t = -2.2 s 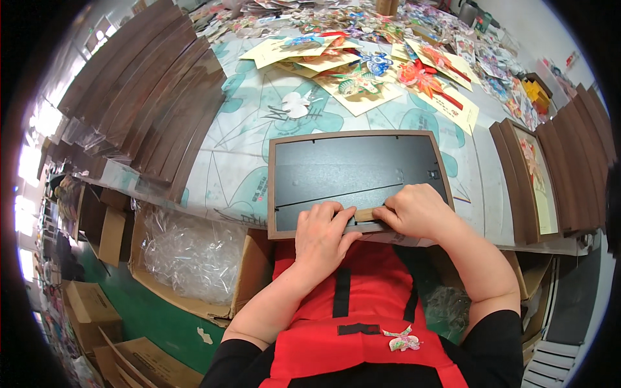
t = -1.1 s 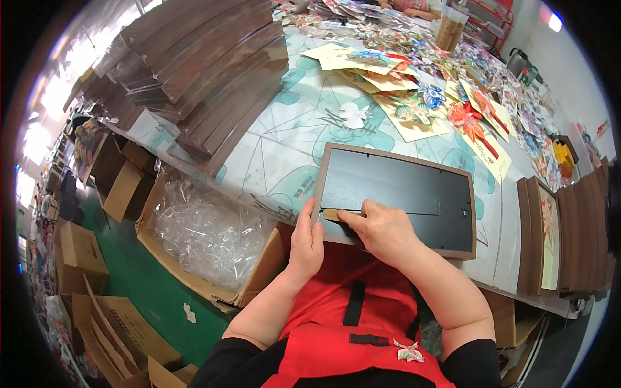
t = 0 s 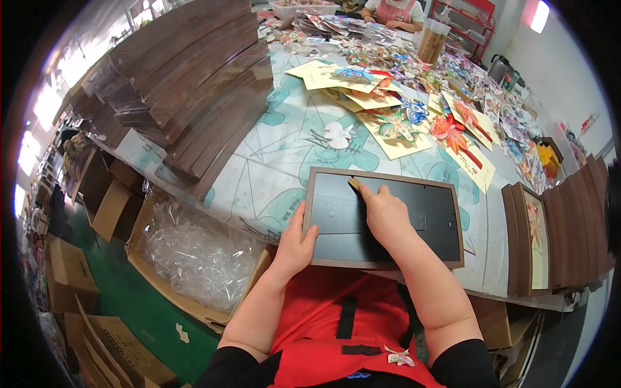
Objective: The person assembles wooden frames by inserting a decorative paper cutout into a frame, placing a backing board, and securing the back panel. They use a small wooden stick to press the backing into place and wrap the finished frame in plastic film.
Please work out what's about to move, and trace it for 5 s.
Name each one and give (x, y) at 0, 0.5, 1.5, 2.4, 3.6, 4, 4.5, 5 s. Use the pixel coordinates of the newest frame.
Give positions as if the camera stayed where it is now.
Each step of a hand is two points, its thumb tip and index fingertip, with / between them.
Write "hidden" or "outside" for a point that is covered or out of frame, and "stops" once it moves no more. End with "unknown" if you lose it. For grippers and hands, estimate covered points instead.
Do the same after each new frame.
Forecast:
brown wooden picture frame: (385, 218) (378, 221) (385, 219) (374, 213) (356, 203) (358, 205) (357, 204) (387, 211)
black backing board: (385, 218) (376, 221) (385, 219) (374, 212) (356, 203) (358, 205) (357, 204) (388, 209)
flat wooden stick: (361, 189) (430, 197) (454, 208) (418, 268) (391, 255) (398, 264) (477, 246) (477, 246)
left hand: (315, 227)/(304, 202) (313, 226)/(302, 202) (309, 217)/(297, 190) (392, 279)/(396, 263) (381, 277)/(382, 255) (381, 277)/(382, 264) (301, 216)/(316, 203) (405, 254)/(403, 240)
right hand: (371, 200)/(363, 186) (435, 207)/(432, 193) (465, 214)/(459, 206) (413, 271)/(424, 272) (397, 254)/(411, 253) (411, 266)/(416, 267) (441, 261)/(445, 249) (460, 271)/(466, 262)

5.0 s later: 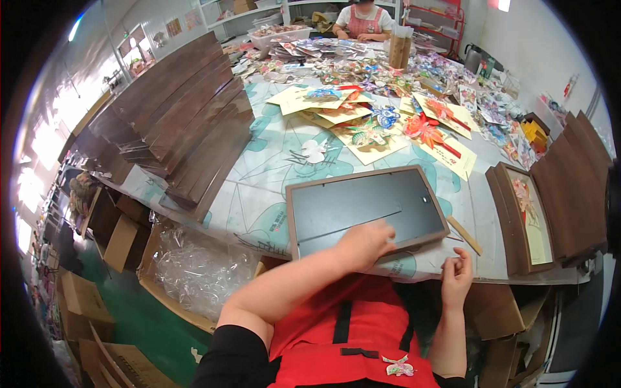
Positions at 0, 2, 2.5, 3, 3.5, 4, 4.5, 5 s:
brown wooden picture frame: (367, 213) (381, 234) (386, 234) (388, 234) (389, 233) (389, 226) (390, 227) (385, 228)
black backing board: (367, 211) (382, 234) (388, 234) (389, 234) (390, 233) (394, 226) (376, 179) (279, 198)
left hand: (386, 250)/(382, 237) (375, 162)/(371, 157) (348, 277)/(338, 242) (346, 283)/(344, 253) (347, 253)/(342, 239) (386, 254)/(376, 230) (339, 225)/(343, 197) (256, 204)/(255, 194)
right hand: (448, 260)/(453, 250) (422, 239)/(427, 224) (428, 240)/(431, 229) (410, 310)/(417, 301) (415, 303)/(421, 297) (429, 275)/(432, 268) (437, 268)/(438, 264) (434, 248)/(435, 243)

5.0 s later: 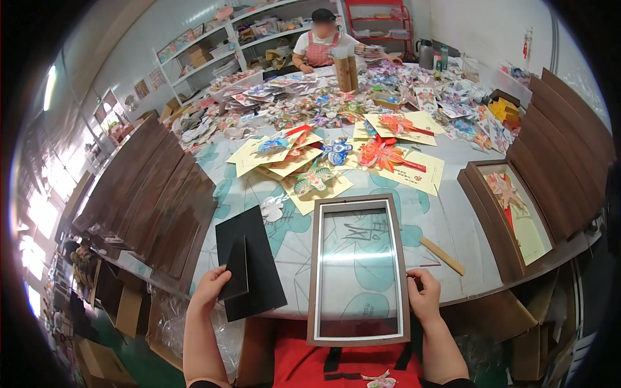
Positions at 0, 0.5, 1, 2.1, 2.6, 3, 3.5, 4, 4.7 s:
brown wooden picture frame: (358, 267) (359, 269) (360, 269) (363, 269) (369, 259) stops
yellow card with red goldfish cutout: (400, 164) (400, 164) (400, 164) (418, 172) (407, 187) (360, 227) (335, 254) (314, 287) (316, 313)
left hand: (227, 273)/(227, 262) (300, 282)/(299, 267) (302, 284)/(304, 272) (309, 285)/(309, 272) (333, 271)/(327, 244) (322, 292)/(316, 265) (314, 306)/(300, 291) (304, 321)/(293, 295) (310, 341)/(314, 331)
right hand: (409, 279)/(409, 273) (439, 202)/(438, 200) (422, 194)/(431, 186) (460, 181)/(461, 175) (467, 256)/(466, 243) (402, 307)/(403, 285) (368, 318)/(367, 294) (353, 338)/(354, 316) (336, 355)/(331, 347)

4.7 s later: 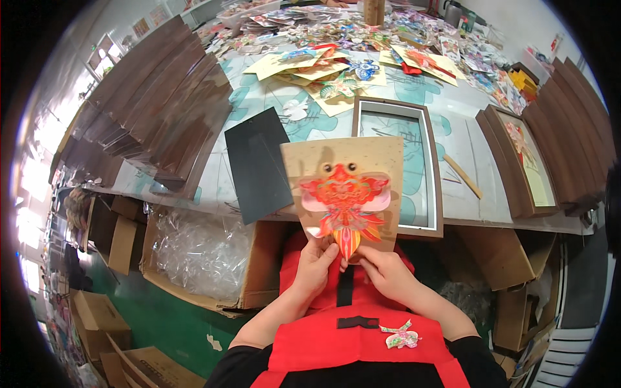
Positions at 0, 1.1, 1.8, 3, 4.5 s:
yellow card with red goldfish cutout: (344, 209) (346, 223) (340, 230) (343, 237) (334, 246)
left hand: (334, 243)/(338, 232) (344, 252)/(348, 251) (337, 265)/(345, 265) (343, 266)/(345, 262) (350, 270)/(359, 272)
right hand: (362, 260)/(357, 251) (356, 254)/(347, 246) (354, 262)/(346, 250) (352, 268)/(344, 256) (347, 274)/(341, 273)

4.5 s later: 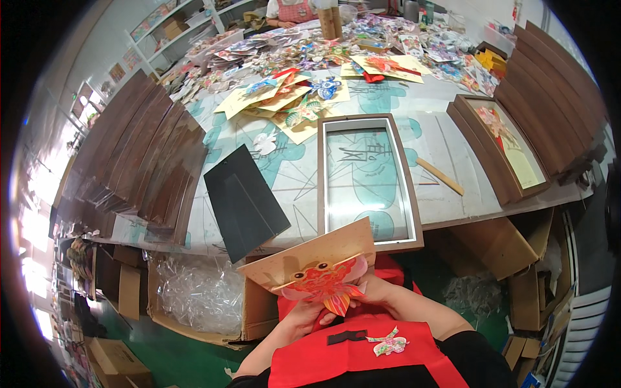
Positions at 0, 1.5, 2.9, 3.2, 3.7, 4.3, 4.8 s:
yellow card with red goldfish cutout: (318, 272) (331, 251) (306, 215) (307, 215) (293, 210) (194, 241) (207, 242)
left hand: (337, 292)/(347, 292) (334, 295)/(341, 297) (260, 240)/(269, 229) (261, 238)/(270, 227) (205, 258)/(183, 234) (242, 283)/(187, 261) (200, 303)/(173, 276)
right hand: (336, 296)/(331, 296) (345, 281)/(338, 272) (340, 300)/(336, 293) (377, 256)/(382, 236) (356, 255)/(352, 230) (268, 307)/(246, 289) (284, 240)/(279, 214)

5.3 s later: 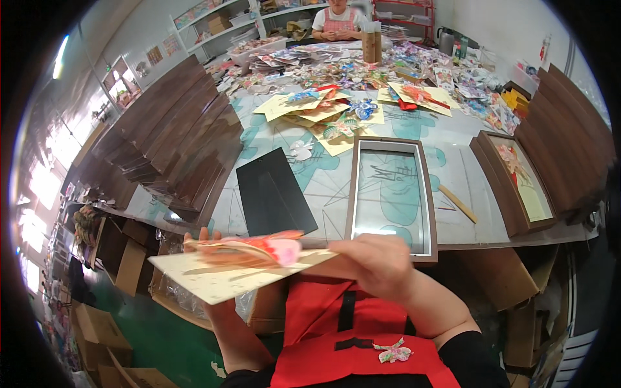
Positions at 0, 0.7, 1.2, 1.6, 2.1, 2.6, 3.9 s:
black backing board: (274, 196) (274, 196) (274, 196) (274, 196) (274, 196) (274, 196) (368, 185)
yellow card with red goldfish cutout: (247, 266) (409, 194) (403, 195) (403, 195) (400, 197) (394, 197) (415, 172)
left hand: (204, 264)/(187, 235) (285, 218)/(276, 201) (303, 220)/(297, 203) (305, 221)/(298, 203) (307, 221)/(299, 204) (283, 224)/(274, 208) (325, 250)/(319, 225)
right hand: (341, 257)/(334, 242) (441, 184)/(435, 179) (434, 182)/(430, 179) (433, 183)/(429, 179) (431, 185)/(429, 181) (417, 207)/(423, 183) (399, 208)/(392, 189)

